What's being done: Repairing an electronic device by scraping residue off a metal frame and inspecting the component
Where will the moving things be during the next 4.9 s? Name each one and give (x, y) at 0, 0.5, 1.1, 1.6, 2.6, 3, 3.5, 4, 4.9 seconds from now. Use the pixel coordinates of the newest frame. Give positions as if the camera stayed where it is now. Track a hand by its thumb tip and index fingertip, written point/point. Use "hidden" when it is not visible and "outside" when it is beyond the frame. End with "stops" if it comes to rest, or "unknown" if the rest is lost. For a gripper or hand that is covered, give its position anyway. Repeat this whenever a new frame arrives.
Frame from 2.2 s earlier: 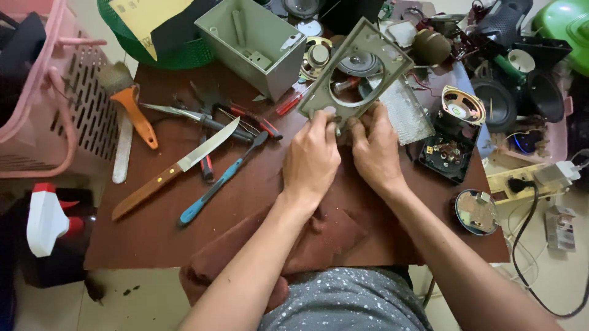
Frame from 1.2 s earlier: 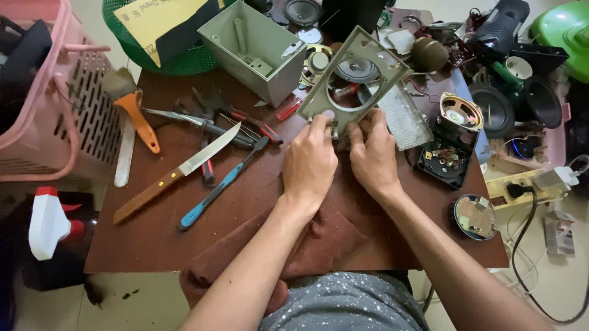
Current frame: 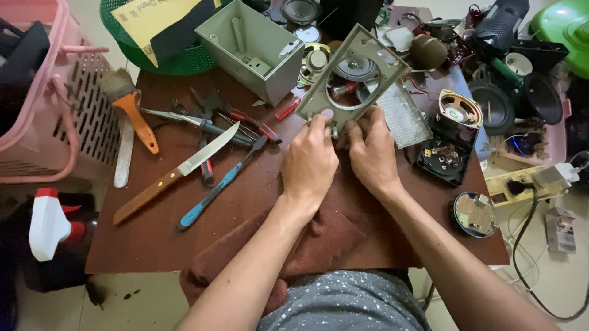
grey speaker front frame with round cutout: (353, 78) (354, 78) (353, 79) (352, 79) (385, 80) (381, 80) (369, 100) (347, 105) (334, 97)
small folded piece of sandpaper: (328, 114) (327, 114) (328, 116) (327, 115) (338, 115) (335, 116) (324, 113) (312, 120) (320, 124)
left hand: (326, 132)/(330, 123) (326, 131)/(331, 122) (327, 135)/(332, 123) (324, 134)/(334, 124) (335, 125)/(340, 117) (335, 124)/(337, 117) (323, 120)/(323, 119) (312, 127)/(311, 125) (321, 133)/(317, 128)
right hand: (350, 123)/(356, 112) (350, 122)/(356, 114) (349, 123)/(356, 112) (348, 122)/(355, 113) (366, 120)/(370, 111) (361, 120)/(370, 110) (343, 127)/(350, 126) (354, 126)/(351, 133) (336, 144)/(331, 135)

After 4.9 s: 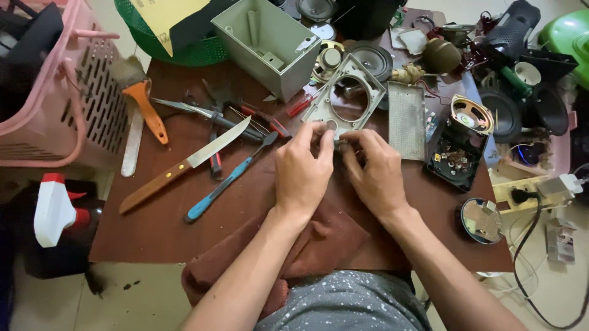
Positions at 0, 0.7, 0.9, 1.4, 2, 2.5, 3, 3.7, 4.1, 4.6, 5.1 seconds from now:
grey speaker front frame with round cutout: (345, 99) (341, 103) (342, 102) (342, 104) (343, 105) (342, 105) (341, 104) (344, 105) (357, 123) (359, 142) (357, 140)
small folded piece of sandpaper: (330, 126) (328, 134) (329, 134) (328, 136) (329, 136) (327, 133) (326, 131) (311, 124) (306, 122) (315, 135) (312, 133)
left hand: (331, 135)/(328, 129) (327, 142)/(328, 139) (325, 142)/(327, 140) (324, 141)/(325, 142) (327, 141)/(326, 141) (324, 140)/(325, 143) (324, 139)/(325, 140) (312, 130)/(315, 129) (303, 127)/(306, 127) (312, 139)/(317, 138) (312, 140)/(316, 141)
right hand: (344, 147)/(340, 137) (342, 148)/(341, 139) (343, 146)/(341, 139) (342, 146)/(340, 139) (341, 147)/(340, 140) (340, 146)/(338, 139) (339, 146)/(338, 139) (358, 149)/(338, 115) (336, 151)/(346, 129) (324, 155)/(350, 115) (322, 159)/(334, 121)

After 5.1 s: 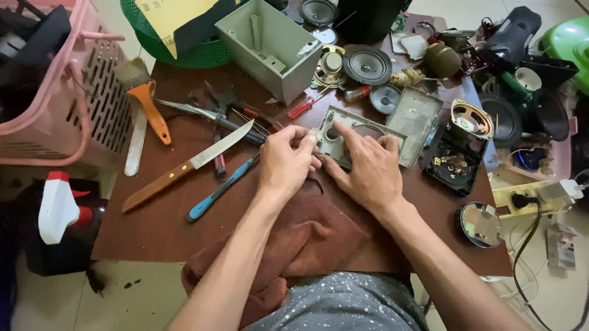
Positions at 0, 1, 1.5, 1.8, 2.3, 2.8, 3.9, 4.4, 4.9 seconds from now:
grey speaker front frame with round cutout: (359, 141) (358, 143) (357, 143) (357, 142) (357, 142) (357, 143) (354, 153) (344, 170) (341, 173)
small folded piece of sandpaper: (314, 133) (315, 140) (313, 138) (309, 135) (312, 133) (313, 135) (310, 126) (304, 121) (318, 133)
left hand: (313, 140)/(318, 141) (312, 145)/(318, 145) (310, 140)/(314, 139) (308, 141)/(311, 144) (309, 137)/(315, 138) (311, 136)/(315, 139) (310, 132)/(313, 132) (302, 128)/(306, 126) (318, 133)/(320, 135)
right hand: (324, 159)/(336, 122) (328, 167)/(333, 128) (326, 166)/(333, 128) (323, 159)/(333, 124) (321, 158)/(334, 123) (322, 156)/(336, 124) (333, 159)/(353, 95) (333, 148)/(368, 116) (326, 156)/(351, 127)

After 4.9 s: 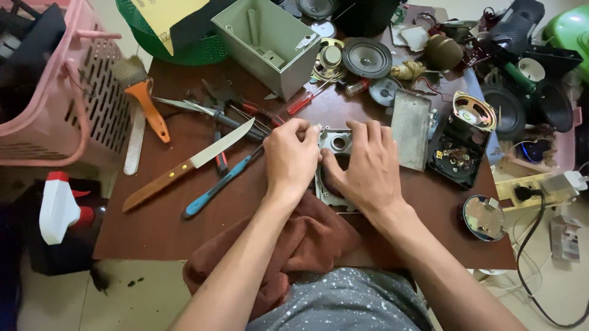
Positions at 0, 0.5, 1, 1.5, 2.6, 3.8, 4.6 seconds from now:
grey speaker front frame with round cutout: (341, 169) (340, 172) (340, 172) (339, 171) (338, 171) (354, 174) (352, 173)
left hand: (317, 129)/(319, 131) (321, 129)/(324, 132) (322, 129)/(326, 129) (315, 130)/(318, 133) (323, 130)/(324, 131) (325, 137)/(328, 136) (311, 140)/(315, 143)
right hand: (325, 152)/(350, 123) (329, 154)/(339, 129) (329, 152)/(339, 130) (331, 153)/(339, 129) (330, 150)/(341, 127) (341, 152)/(338, 127) (336, 155)/(328, 128)

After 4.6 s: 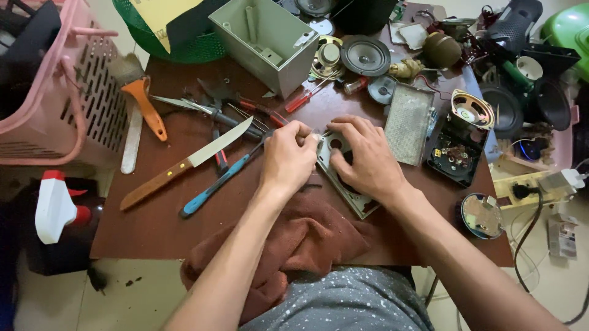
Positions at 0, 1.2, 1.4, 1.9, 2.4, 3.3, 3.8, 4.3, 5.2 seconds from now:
grey speaker front frame with round cutout: (352, 172) (352, 150) (353, 147) (352, 148) (352, 149) (354, 147) (343, 168) stops
small folded piece of sandpaper: (317, 138) (314, 147) (319, 153) (321, 152) (321, 150) (321, 152) (306, 133) (316, 127) (316, 131)
left hand: (312, 139)/(315, 142) (313, 152)/(316, 156) (316, 157)/(318, 158) (321, 153)/(321, 156) (319, 149)/(320, 152) (319, 152)/(321, 153) (305, 138)/(307, 140) (318, 130)/(321, 132) (312, 131)/(315, 133)
right hand: (336, 154)/(329, 127) (321, 186)/(332, 118) (315, 180)/(330, 120) (313, 179)/(330, 123) (312, 180)/(327, 124) (313, 180)/(328, 123) (322, 169)/(364, 122) (315, 167)/(350, 123) (316, 160)/(352, 124)

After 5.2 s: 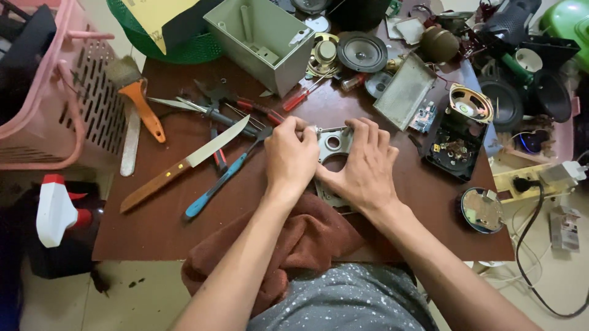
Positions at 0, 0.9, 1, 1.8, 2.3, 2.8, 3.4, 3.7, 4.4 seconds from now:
grey speaker front frame with round cutout: (339, 168) (339, 170) (338, 170) (324, 169) (321, 167) (321, 166) (319, 165) (319, 164) (356, 156)
small folded piece of sandpaper: (312, 131) (333, 126) (339, 126) (341, 131) (342, 135) (342, 134) (344, 132) (341, 134) (337, 124)
left hand: (308, 131)/(311, 132) (336, 128)/(335, 133) (337, 125)/(337, 132) (339, 131)/(342, 137) (336, 135)/(338, 138) (338, 136)/(342, 139) (342, 136)/(344, 138) (339, 136)/(340, 139) (337, 130)/(336, 130)
right hand: (313, 160)/(349, 122) (360, 144)/(383, 158) (360, 146)/(378, 147) (352, 156)/(362, 149) (353, 156)/(362, 148) (353, 157)/(361, 149) (352, 156)/(362, 150) (354, 157)/(362, 150) (388, 162)/(396, 142)

